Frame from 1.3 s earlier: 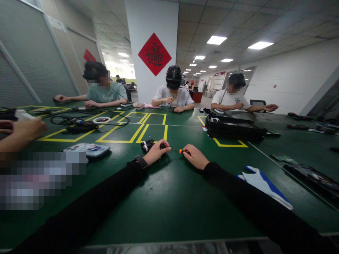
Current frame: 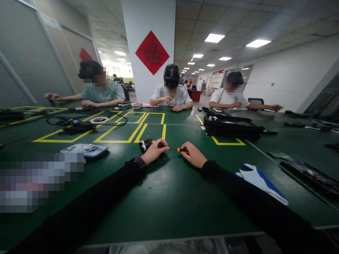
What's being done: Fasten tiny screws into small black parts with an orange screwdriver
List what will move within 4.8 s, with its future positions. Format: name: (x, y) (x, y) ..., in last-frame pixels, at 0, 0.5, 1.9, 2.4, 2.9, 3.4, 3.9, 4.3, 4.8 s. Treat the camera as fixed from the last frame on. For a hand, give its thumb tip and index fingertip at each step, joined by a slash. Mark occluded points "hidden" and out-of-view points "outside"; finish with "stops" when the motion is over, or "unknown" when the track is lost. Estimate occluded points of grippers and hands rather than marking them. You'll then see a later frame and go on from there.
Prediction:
right hand: (183, 152)/(182, 151) (181, 151)/(180, 152) (192, 137)/(186, 145) (190, 139)/(186, 144) (185, 149)/(186, 143) (187, 143)/(186, 145) (182, 147)/(180, 146) (180, 154)/(179, 152) (180, 153)/(181, 153)

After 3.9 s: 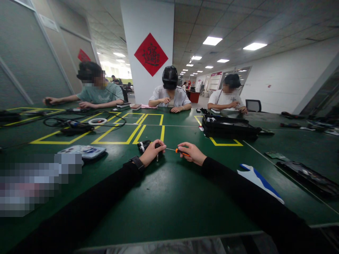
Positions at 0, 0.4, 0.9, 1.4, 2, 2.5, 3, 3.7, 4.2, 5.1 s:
right hand: (180, 147)/(178, 147) (178, 155)/(178, 153) (178, 153)/(179, 154) (178, 155)/(178, 154) (180, 153)/(179, 152) (180, 152)/(179, 150) (181, 152)/(180, 149) (180, 154)/(179, 152) stops

